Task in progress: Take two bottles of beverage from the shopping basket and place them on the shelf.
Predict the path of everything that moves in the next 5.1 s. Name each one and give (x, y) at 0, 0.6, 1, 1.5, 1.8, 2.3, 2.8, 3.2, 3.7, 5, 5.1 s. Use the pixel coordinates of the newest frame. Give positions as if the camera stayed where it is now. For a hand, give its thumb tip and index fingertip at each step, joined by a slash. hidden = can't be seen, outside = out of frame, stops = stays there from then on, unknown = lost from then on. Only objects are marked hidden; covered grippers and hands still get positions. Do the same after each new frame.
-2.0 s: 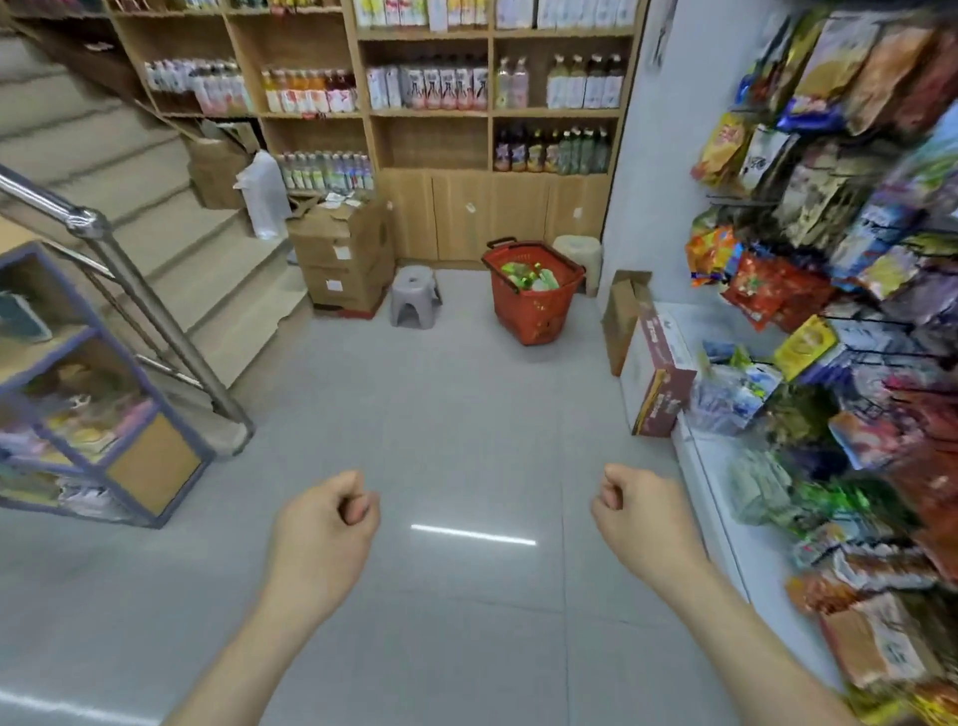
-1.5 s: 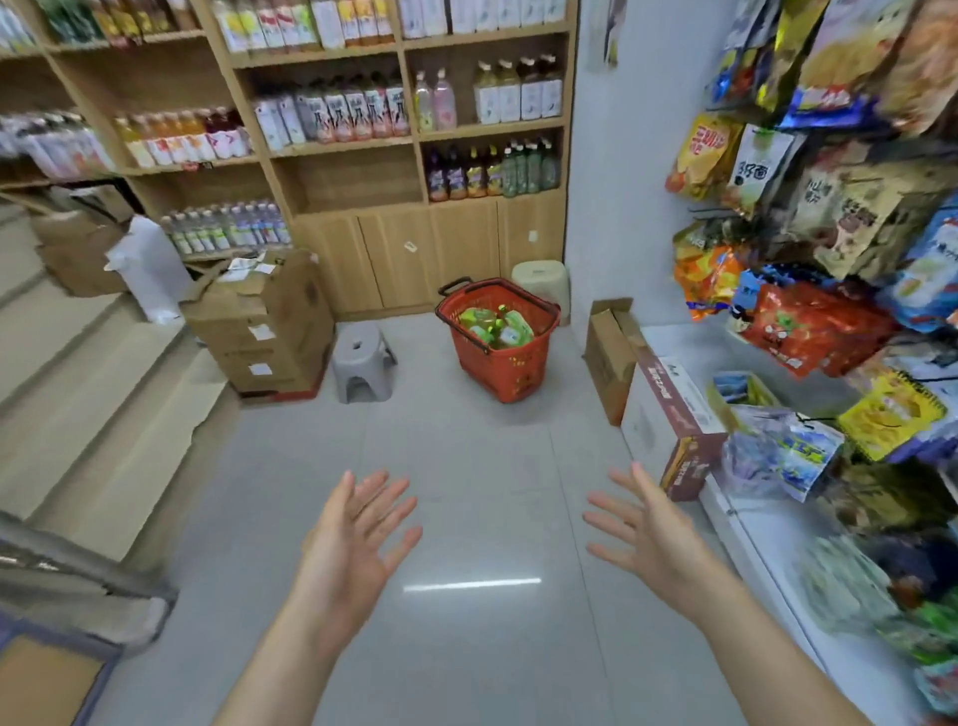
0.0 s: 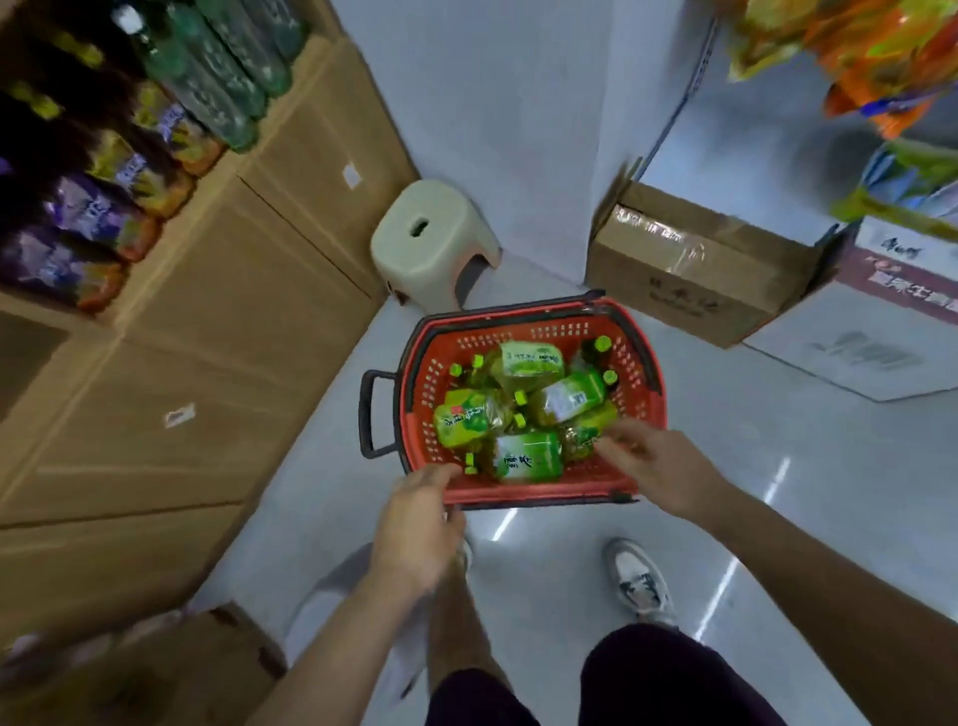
large green plum tea bottle: (470, 416) (470, 407) (474, 415) (474, 401) (492, 420) (535, 437) (475, 435) (283, 420) outside outside outside
large green tea bottle, green-white label: (524, 457) (524, 457) (524, 457) (524, 457) (524, 457) (515, 455) (444, 418) (212, 400) outside outside outside
left hand: (455, 504)/(462, 461) (458, 428)/(464, 393) (491, 439)/(510, 384) (482, 425)/(490, 362) (487, 436)/(497, 380) (506, 477)/(511, 434) (422, 425)/(452, 398) (192, 419)/(172, 382) outside outside outside
right hand: (597, 441)/(596, 433) (493, 406)/(518, 396) (504, 384)/(522, 375) (471, 378)/(480, 378) (489, 393)/(496, 393) (519, 411)/(570, 396) (463, 406)/(482, 390) (268, 390)/(266, 385) outside (3, 391)/outside (8, 401)/outside

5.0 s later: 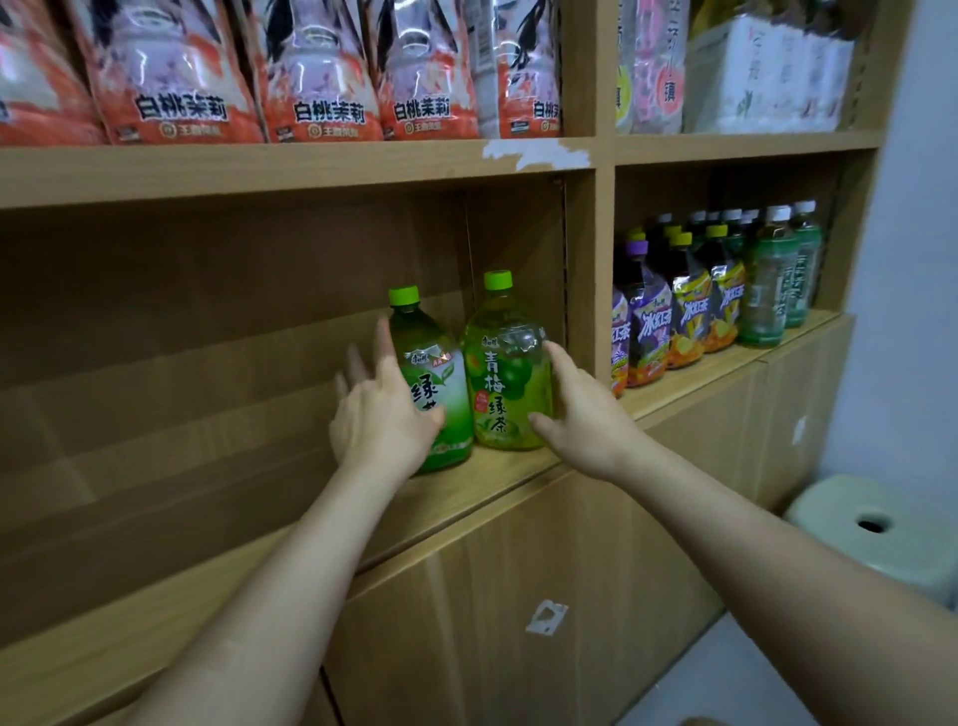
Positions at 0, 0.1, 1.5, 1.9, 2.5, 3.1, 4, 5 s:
large green grape tea bottle, pale green label: hidden hidden outside outside hidden hidden outside (742, 461)
large green tea bottle, green-white label: outside outside outside outside outside outside outside (506, 455)
left hand: (444, 403)/(375, 315) (465, 363)/(438, 295) outside outside outside outside outside (456, 261)/(446, 267)
right hand: (527, 412)/(548, 330) (568, 412)/(569, 360) outside outside unknown

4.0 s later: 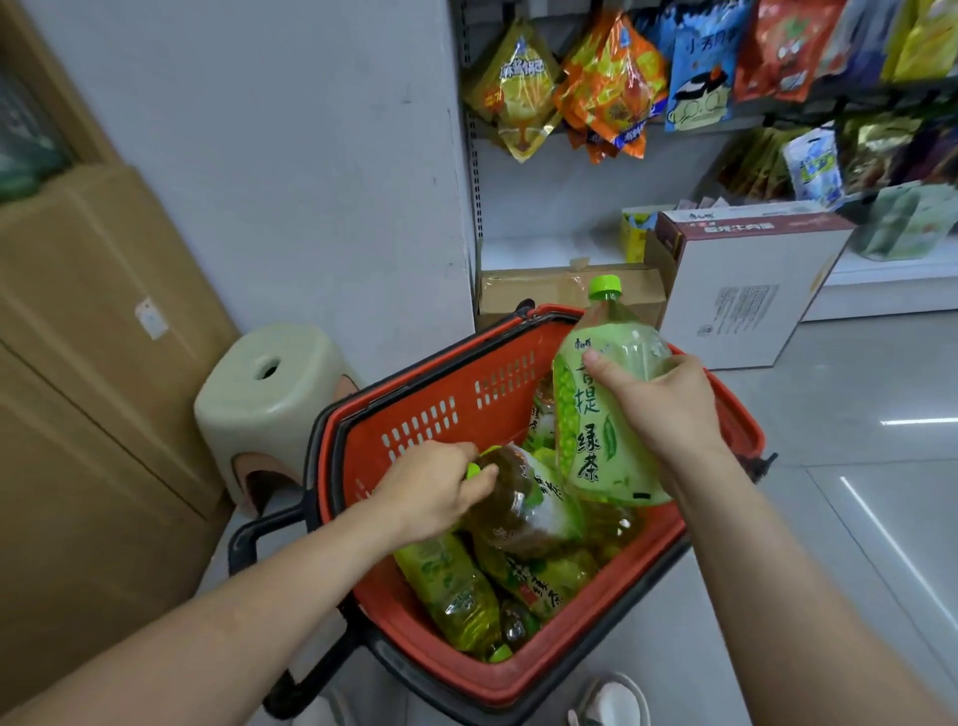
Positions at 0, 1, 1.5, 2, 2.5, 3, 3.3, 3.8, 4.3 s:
large green plum tea bottle: (539, 576) (539, 576) (539, 576) (539, 576) (539, 576) (539, 576) (539, 576) (539, 576) (533, 553)

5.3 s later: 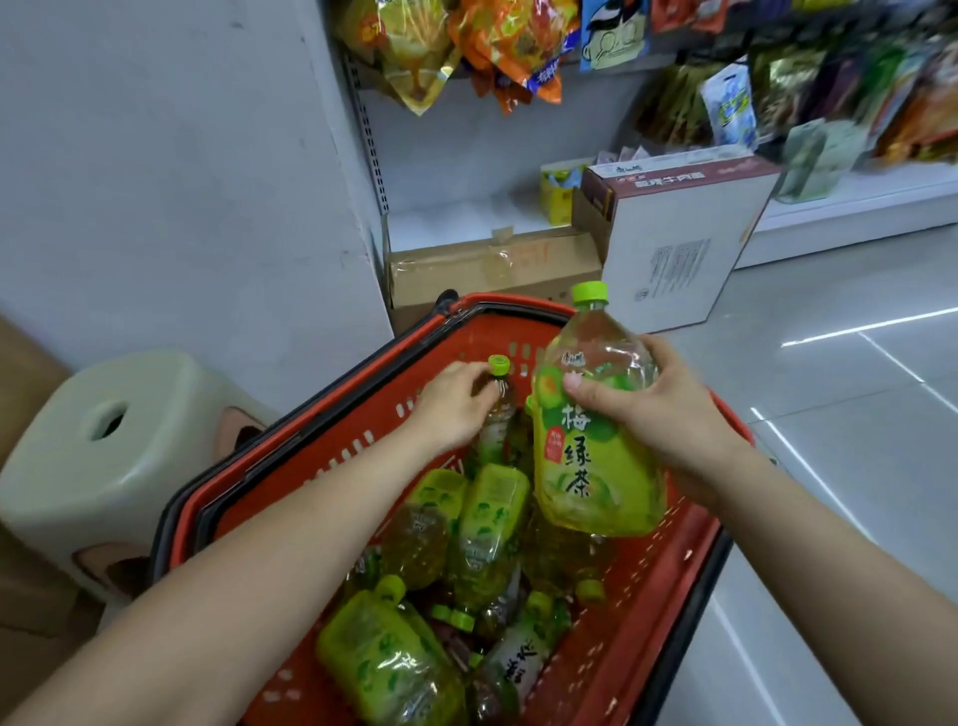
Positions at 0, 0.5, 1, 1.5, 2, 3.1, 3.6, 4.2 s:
large green plum tea bottle: (596, 427) (612, 447) (368, 433) hidden hidden hidden hidden hidden
slim green tea bottle: (493, 419) (482, 440) (129, 602) hidden hidden hidden hidden hidden
left hand: (496, 380)/(491, 364) (491, 399)/(480, 391) outside unknown
right hand: (555, 391)/(597, 339) (579, 399)/(622, 363) (251, 394)/(374, 246) unknown

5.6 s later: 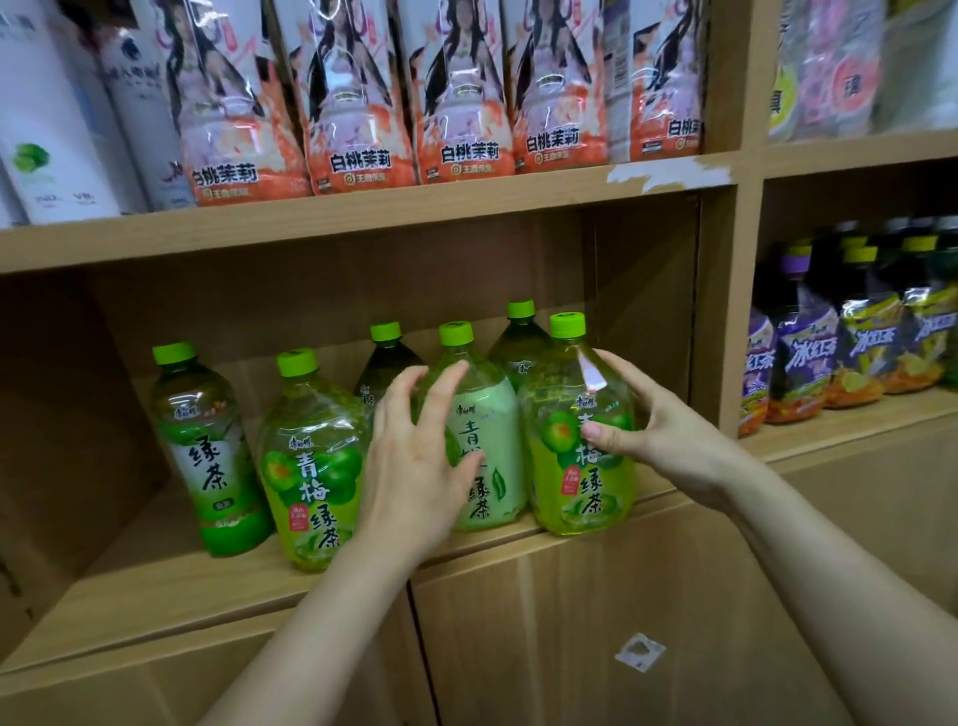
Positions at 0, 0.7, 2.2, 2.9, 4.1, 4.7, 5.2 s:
large green plum tea bottle: (576, 437) (543, 420) stops
large green tea bottle, green-white label: (518, 356) (516, 354) (66, 541) (114, 485) (161, 436) (160, 424) (157, 422)
large green grape tea bottle, pale green label: (476, 437) (449, 428) stops
slim green tea bottle: (210, 454) (210, 454) (210, 454) (210, 459) (160, 456) (210, 449) (210, 451)
left hand: (482, 452)/(459, 362) (580, 439)/(559, 346) (85, 560)/outside (136, 517)/(99, 420) (153, 502)/(149, 419) (160, 433)/(127, 407) (224, 430)/(178, 371)
right hand: (585, 432)/(588, 351) (502, 326)/(505, 326) (70, 447)/(103, 390) (164, 428)/(144, 385) (129, 427)/(135, 375) (171, 381)/(199, 345) (184, 376)/(172, 331)

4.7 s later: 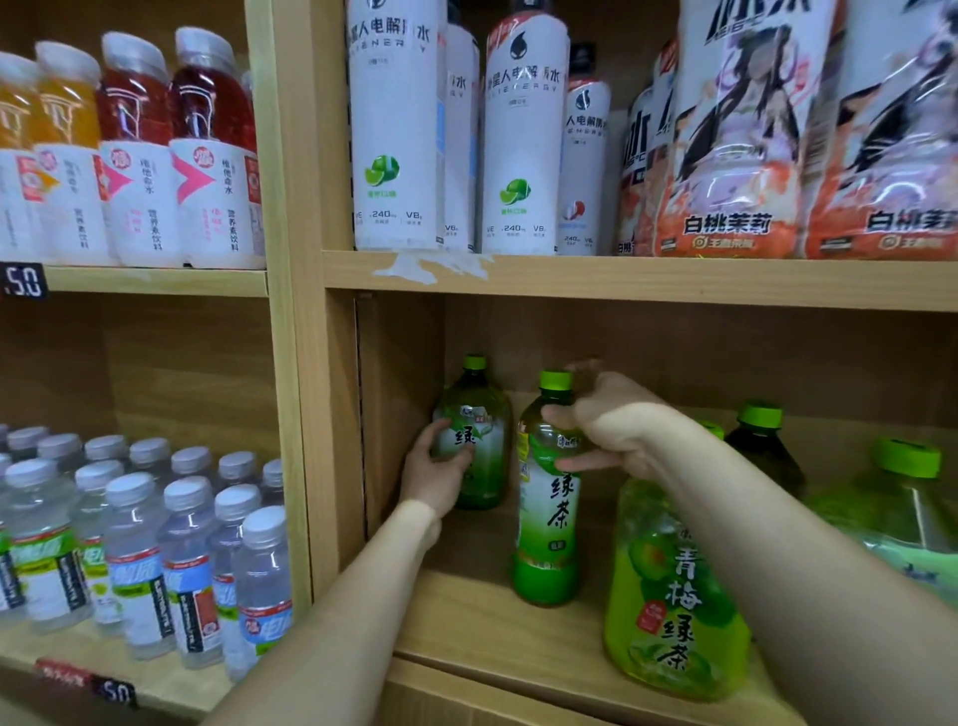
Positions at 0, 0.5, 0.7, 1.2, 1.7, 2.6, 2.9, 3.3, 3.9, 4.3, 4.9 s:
large green grape tea bottle, pale green label: (891, 524) (891, 524) (891, 524) (891, 524) (891, 524) (891, 524) (891, 524) (891, 524) (914, 596) outside outside
large green tea bottle, green-white label: (763, 457) (763, 457) (763, 457) (763, 457) (763, 457) (763, 457) (763, 457) (763, 457) (752, 555) (790, 600) (800, 612)
large green plum tea bottle: (681, 576) (681, 576) (685, 576) (593, 535) (586, 518) stops
slim green tea bottle: (548, 491) (550, 493) (549, 492) (505, 468) outside outside outside stops
left hand: (476, 448)/(455, 415) (588, 483)/(539, 403) (584, 494)/(532, 419) (554, 474)/(496, 378) outside outside outside (778, 415)/(782, 384) (802, 511)/(700, 455) (732, 503)/(726, 475) (825, 720)/(731, 434)
right hand: (538, 413)/(553, 379) (584, 420)/(571, 368) (622, 483)/(640, 414) (553, 418)/(561, 414) outside outside outside outside (868, 562)/(951, 470) (787, 588)/(872, 489) (723, 572)/(776, 432)

